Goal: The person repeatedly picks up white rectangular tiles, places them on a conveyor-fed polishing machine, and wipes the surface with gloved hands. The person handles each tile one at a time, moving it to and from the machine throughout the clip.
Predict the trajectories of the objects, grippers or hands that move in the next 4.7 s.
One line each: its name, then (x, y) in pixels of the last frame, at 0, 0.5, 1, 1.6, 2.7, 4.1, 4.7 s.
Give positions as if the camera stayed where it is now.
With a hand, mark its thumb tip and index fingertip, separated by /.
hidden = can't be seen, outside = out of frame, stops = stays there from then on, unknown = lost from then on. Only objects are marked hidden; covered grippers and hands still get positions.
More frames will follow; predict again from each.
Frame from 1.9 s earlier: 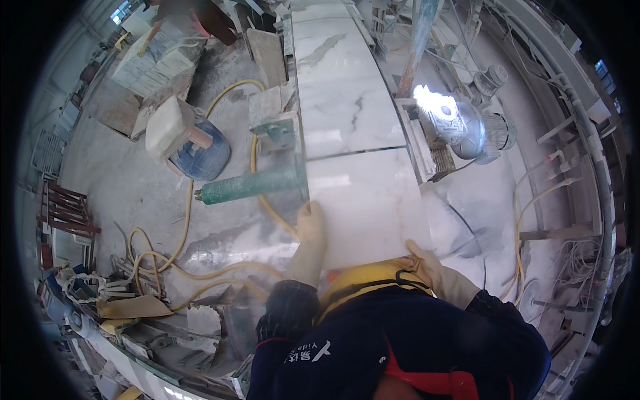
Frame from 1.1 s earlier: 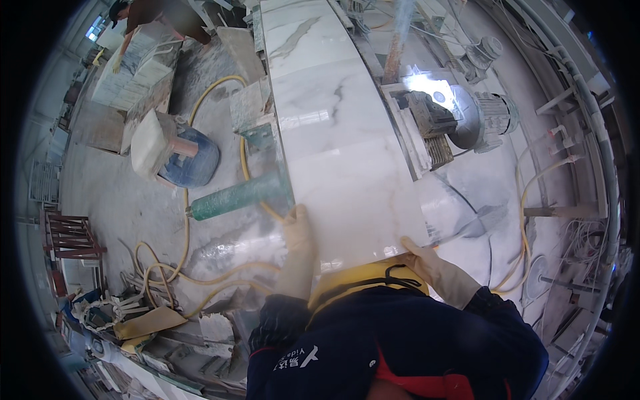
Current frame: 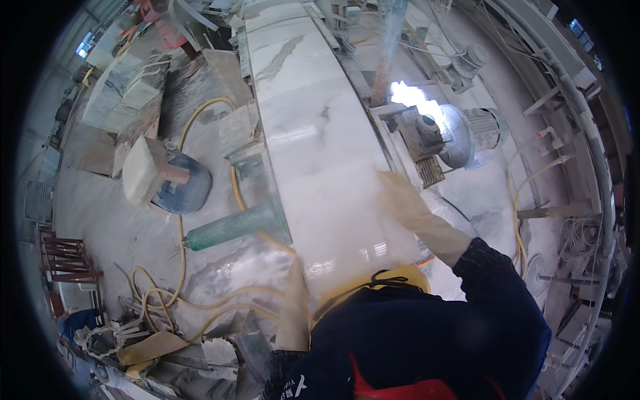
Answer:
white marble tile with faint veins: (348, 225) (345, 229) (346, 218) (347, 211) (341, 198) (340, 191) hidden
left hand: (297, 261)/(302, 259) (299, 273)/(310, 273) (306, 265)/(315, 268) (311, 255)/(323, 260) (300, 267)/(309, 262) (324, 344)/(328, 341) (323, 339)/(327, 336)
right hand: (383, 198)/(382, 176) (317, 188)/(314, 159) (322, 181)/(319, 154) (323, 175)/(320, 147) (319, 169)/(316, 140) (315, 155)/(311, 128) unknown

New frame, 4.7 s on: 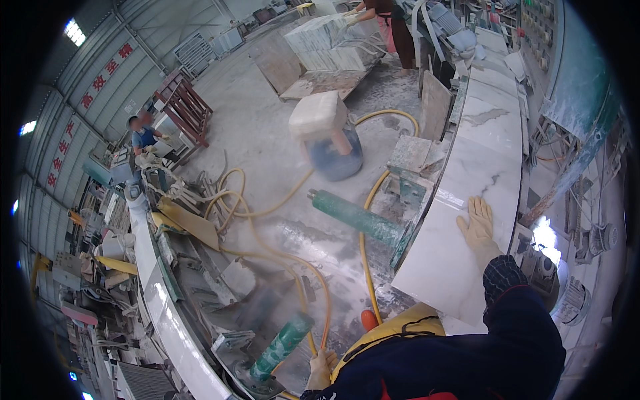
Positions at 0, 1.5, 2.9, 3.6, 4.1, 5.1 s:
white marble tile with faint veins: hidden (458, 253) (460, 244) (464, 235) (467, 236) (452, 237)
left hand: (322, 348)/(326, 350) (322, 349)/(325, 351) (318, 350)/(320, 351) (326, 352)/(321, 347) (347, 355)/(350, 354) outside

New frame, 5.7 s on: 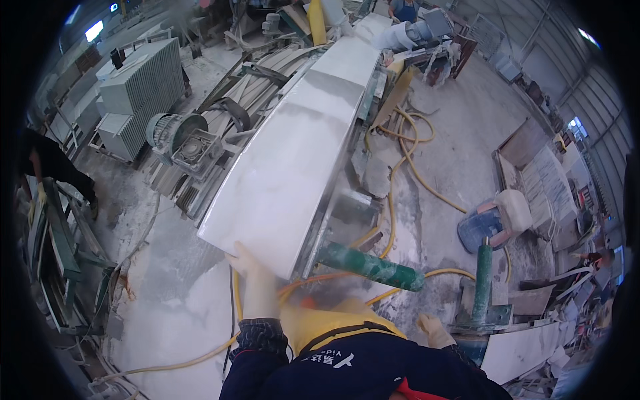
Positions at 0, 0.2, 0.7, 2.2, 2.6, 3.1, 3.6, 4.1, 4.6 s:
white marble tile with faint veins: (260, 220) (258, 222) (260, 214) (295, 267) (396, 262) (468, 334) (467, 367) stops
left hand: (237, 239)/(230, 239) (235, 243)/(226, 247) (238, 247)/(227, 251) (265, 229)/(264, 225) (332, 229)/(335, 226) (457, 288)/(451, 287) (468, 329)/(457, 327) (468, 330)/(460, 327) (471, 331)/(463, 331)
right hand: (419, 318)/(417, 323) (414, 317)/(411, 322) (415, 307)/(411, 312) (302, 266)/(299, 251) (400, 299)/(395, 288) (443, 365)/(437, 362) (433, 396)/(424, 392) (432, 395)/(422, 393) (434, 397)/(426, 397)

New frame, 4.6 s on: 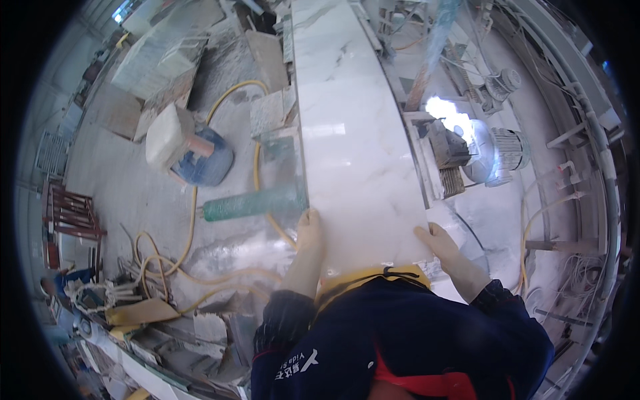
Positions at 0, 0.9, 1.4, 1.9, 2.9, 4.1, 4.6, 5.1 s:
white marble tile with faint veins: (366, 215) (364, 195) (361, 192) (362, 191) (363, 186) (366, 169) (365, 163) (366, 160)
left hand: (314, 211)/(317, 210) (313, 237)/(320, 241) (318, 234)/(326, 234) (320, 238)/(330, 243) (306, 328)/(305, 325) (311, 335)/(317, 332) (308, 330)/(314, 327) (308, 330)/(312, 328)
right hand: (419, 228)/(419, 225) (356, 174)/(361, 149) (352, 165)/(359, 139) (353, 162)/(358, 135) (353, 150)/(359, 123) (359, 134)/(360, 110) (358, 130)/(359, 107) (357, 128)/(358, 105)

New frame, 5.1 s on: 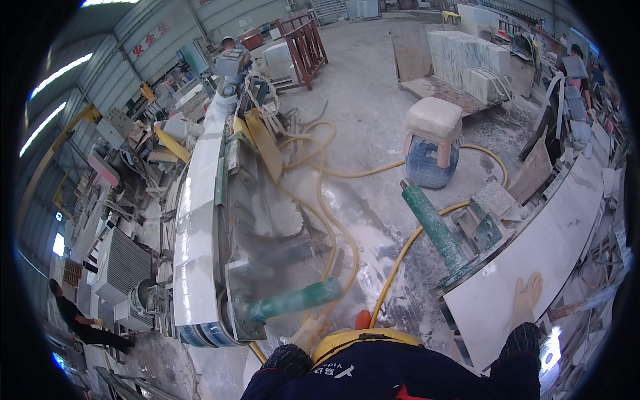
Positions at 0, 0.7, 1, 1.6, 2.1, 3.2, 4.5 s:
white marble tile with faint veins: (499, 304) (501, 302) (502, 301) (511, 297) (506, 295) stops
left hand: (325, 314)/(326, 316) (325, 316)/(327, 318) (325, 315)/(327, 318) (321, 342)/(322, 343) (265, 350)/(268, 351) (213, 327)/(204, 321) (242, 290)/(237, 284)

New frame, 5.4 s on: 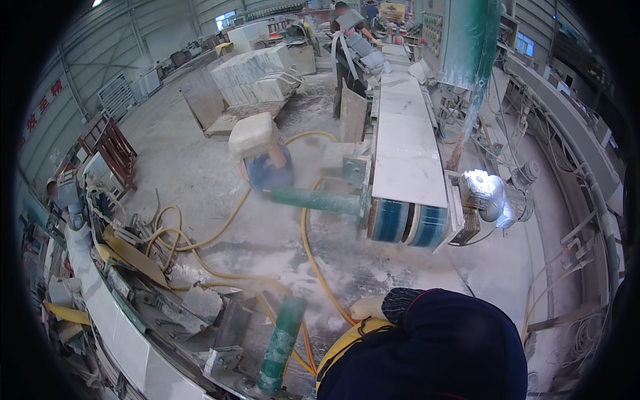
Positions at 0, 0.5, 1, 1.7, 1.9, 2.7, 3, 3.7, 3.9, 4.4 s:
white tile with gray patches: hidden hidden outside outside outside (262, 334) (351, 247) (405, 231) (406, 227) (405, 225)
left hand: (237, 382)/(225, 383) (239, 386)/(226, 387) outside outside outside (253, 374)/(254, 373) (302, 274)/(308, 276) (362, 223)/(359, 231) (365, 218)/(362, 225) (362, 217)/(359, 224)
right hand: (353, 318)/(349, 311) (348, 317)/(350, 316) (326, 315)/(327, 316) outside outside (311, 310)/(313, 313) (402, 266)/(397, 269) (437, 272)/(431, 277) (437, 269)/(432, 273) (436, 265)/(431, 270)

